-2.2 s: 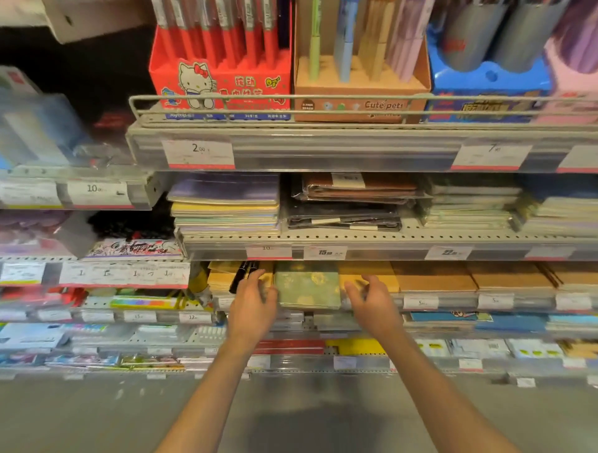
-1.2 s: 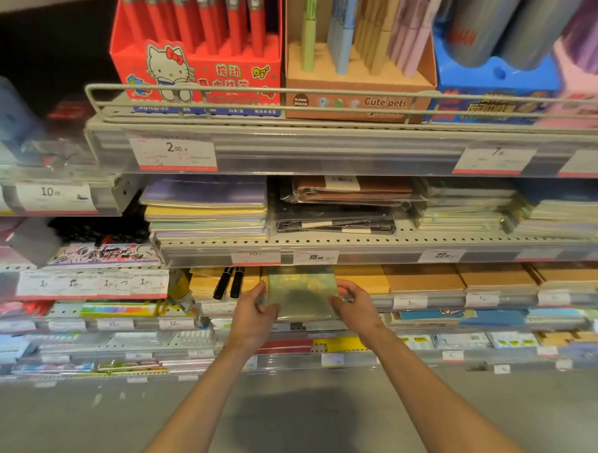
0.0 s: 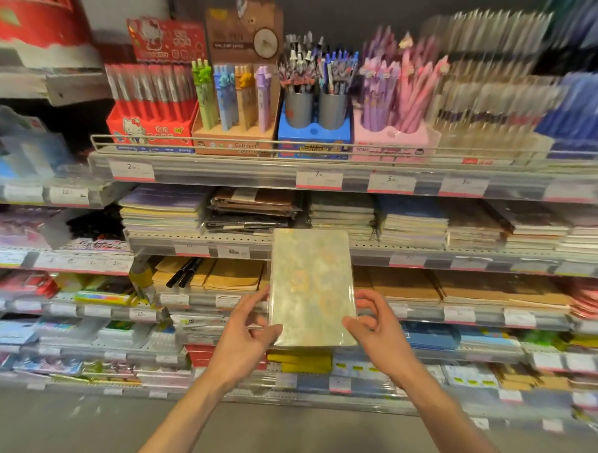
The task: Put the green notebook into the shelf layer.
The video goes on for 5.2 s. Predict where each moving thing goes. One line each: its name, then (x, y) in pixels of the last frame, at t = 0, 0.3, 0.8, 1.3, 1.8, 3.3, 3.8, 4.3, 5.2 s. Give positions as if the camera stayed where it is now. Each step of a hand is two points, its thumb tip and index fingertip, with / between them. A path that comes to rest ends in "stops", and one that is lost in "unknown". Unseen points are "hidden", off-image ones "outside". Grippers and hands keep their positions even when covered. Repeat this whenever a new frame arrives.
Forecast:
green notebook: (311, 287) (334, 258) (342, 227) (347, 223) (349, 219) (344, 209) stops
left hand: (281, 327)/(271, 284) (301, 289)/(295, 248) (309, 234)/(310, 214) (329, 248)/(325, 219) (329, 235)/(325, 214) (316, 239)/(321, 207) (325, 232)/(321, 205) (312, 294)/(295, 273) (142, 303)/(140, 288)
right hand: (344, 318)/(351, 294) (364, 292)/(375, 270) (367, 239)/(377, 224) (377, 226)/(381, 215) (379, 237)/(384, 216) (371, 239)/(372, 211) (368, 236)/(375, 210) (359, 303)/(372, 287) (222, 293)/(244, 286)

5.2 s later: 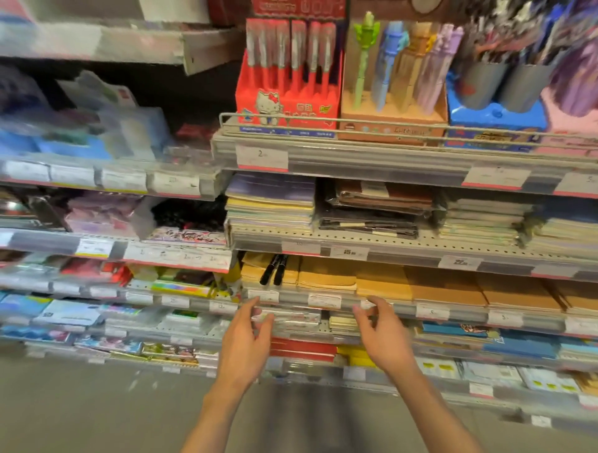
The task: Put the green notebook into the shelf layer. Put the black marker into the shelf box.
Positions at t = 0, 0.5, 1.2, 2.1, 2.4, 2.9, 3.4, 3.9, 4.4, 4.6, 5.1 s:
black marker: (280, 269) (280, 269) (281, 273) (312, 292) (285, 283) (188, 266) (161, 240) (184, 217) (202, 215) (204, 215) hidden
left hand: (270, 314)/(260, 294) (257, 281)/(254, 272) (252, 282)/(259, 280) (307, 275)/(299, 275) (273, 274)/(265, 274) (161, 263)/(161, 263) (121, 253)/(124, 251) (176, 216)/(177, 221) (196, 221)/(200, 216) (201, 223)/(203, 213) (190, 258)/(193, 245)
right hand: (355, 304)/(368, 294) (294, 270)/(300, 278) (278, 278)/(287, 279) (326, 311)/(321, 303) (311, 294)/(303, 287) (214, 268)/(211, 263) (180, 234)/(186, 225) (222, 274)/(218, 273) (255, 280)/(256, 276) (260, 285)/(265, 282) (262, 267)/(273, 271)

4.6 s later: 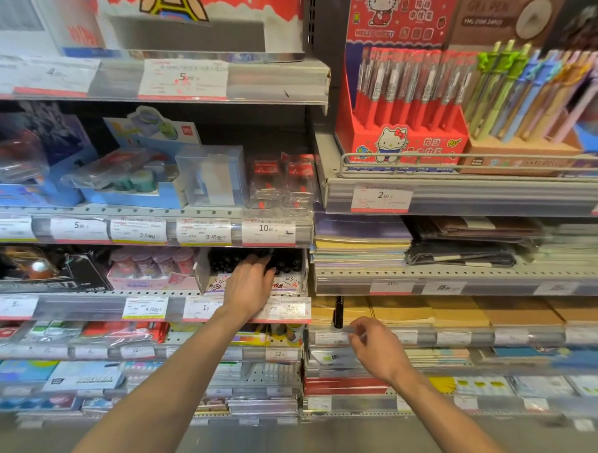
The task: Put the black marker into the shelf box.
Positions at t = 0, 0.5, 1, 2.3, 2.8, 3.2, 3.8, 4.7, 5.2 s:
black marker: (338, 312) (338, 312) (342, 309) (299, 313) (242, 280) (252, 273) (254, 266) hidden hidden
left hand: (273, 268)/(268, 255) (268, 311)/(263, 293) (268, 313)/(263, 294) (282, 325)/(288, 312) (234, 298)/(232, 295) (249, 284)/(246, 279) (251, 277)/(252, 267) (250, 281)/(258, 256) (246, 287)/(243, 262)
right hand: (349, 333)/(350, 329) (343, 310)/(349, 312) (339, 317)/(343, 315) (324, 312)/(317, 293) (310, 258)/(297, 218) (314, 262)/(296, 221) (314, 262)/(296, 219) (317, 264)/(298, 221) (300, 266)/(297, 220)

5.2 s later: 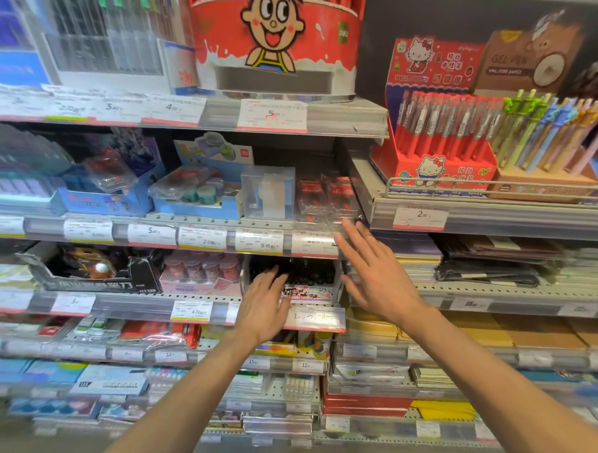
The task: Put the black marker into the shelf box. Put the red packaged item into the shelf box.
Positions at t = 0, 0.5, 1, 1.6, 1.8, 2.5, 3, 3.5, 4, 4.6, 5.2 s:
red and clear plastic packet: (180, 182) (180, 182) (180, 182) (180, 182) (180, 182) (180, 182) (187, 184) (178, 192) (182, 197) (282, 180) (318, 196)
left hand: (287, 295)/(283, 272) (278, 302)/(273, 276) (255, 342)/(244, 315) (216, 371)/(204, 352) (183, 356)/(179, 335) (106, 228)/(115, 224) (138, 182)/(150, 193) (148, 198)/(158, 198) (152, 212)/(157, 205) (266, 198)/(263, 190) (312, 205)/(305, 195)
right hand: (343, 275)/(342, 233) (336, 278)/(342, 235) (324, 350)/(345, 319) (273, 376)/(287, 354) (240, 364)/(262, 341) (167, 230)/(194, 218) (167, 177)/(188, 190) (167, 195)/(185, 193) (176, 204)/(186, 197) (291, 188)/(294, 176) (328, 193)/(331, 193)

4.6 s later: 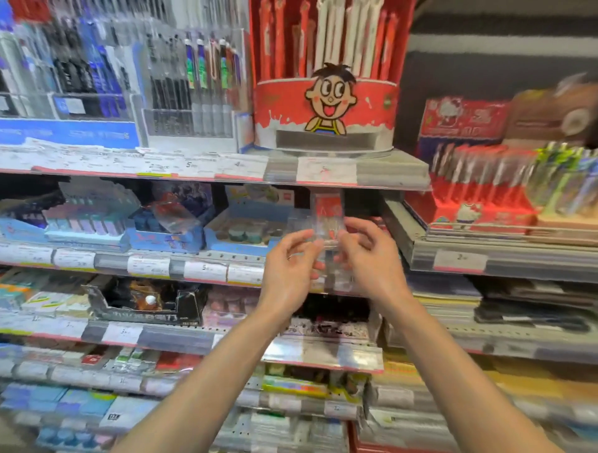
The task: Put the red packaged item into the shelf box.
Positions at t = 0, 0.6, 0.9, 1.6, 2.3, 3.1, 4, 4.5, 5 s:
red and clear plastic packet: (329, 224) (359, 238) (365, 238) (381, 230) stops
red and clear plastic packet: (172, 213) (172, 213) (172, 213) (172, 213) (172, 213) (172, 213) (156, 225) (214, 234) (357, 243)
left hand: (318, 242)/(315, 234) (358, 247)/(348, 237) (363, 250)/(356, 237) (379, 248)/(376, 236) (290, 309)/(292, 298) (142, 231)/(148, 231) (141, 236)/(140, 226) (202, 245)/(200, 230) (350, 264)/(346, 235)
right hand: (341, 233)/(342, 222) (371, 236)/(373, 235) (383, 252)/(379, 236) (404, 258)/(394, 239) (333, 321)/(349, 303) (192, 209)/(210, 224) (160, 232)/(162, 231) (221, 242)/(223, 240) (373, 253)/(376, 247)

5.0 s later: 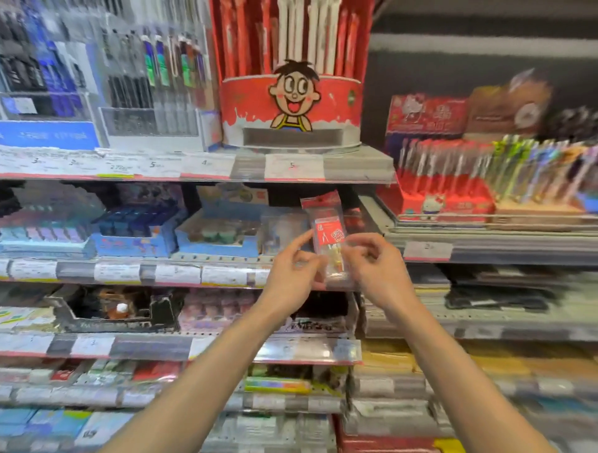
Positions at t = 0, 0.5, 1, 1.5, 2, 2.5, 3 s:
red and clear plastic packet: (329, 238) (328, 238) (322, 228) (321, 225) stops
left hand: (322, 258)/(317, 230) (321, 240)/(316, 234) (282, 241)/(282, 223) (285, 247)/(292, 218) (291, 250)/(298, 226) (321, 244)/(321, 239) (320, 240)/(320, 221)
right hand: (344, 246)/(347, 240) (336, 265)/(330, 243) (330, 246)/(332, 237) (327, 241)/(332, 228) (337, 247)/(346, 224) (355, 243)/(355, 240) (344, 240)/(353, 226)

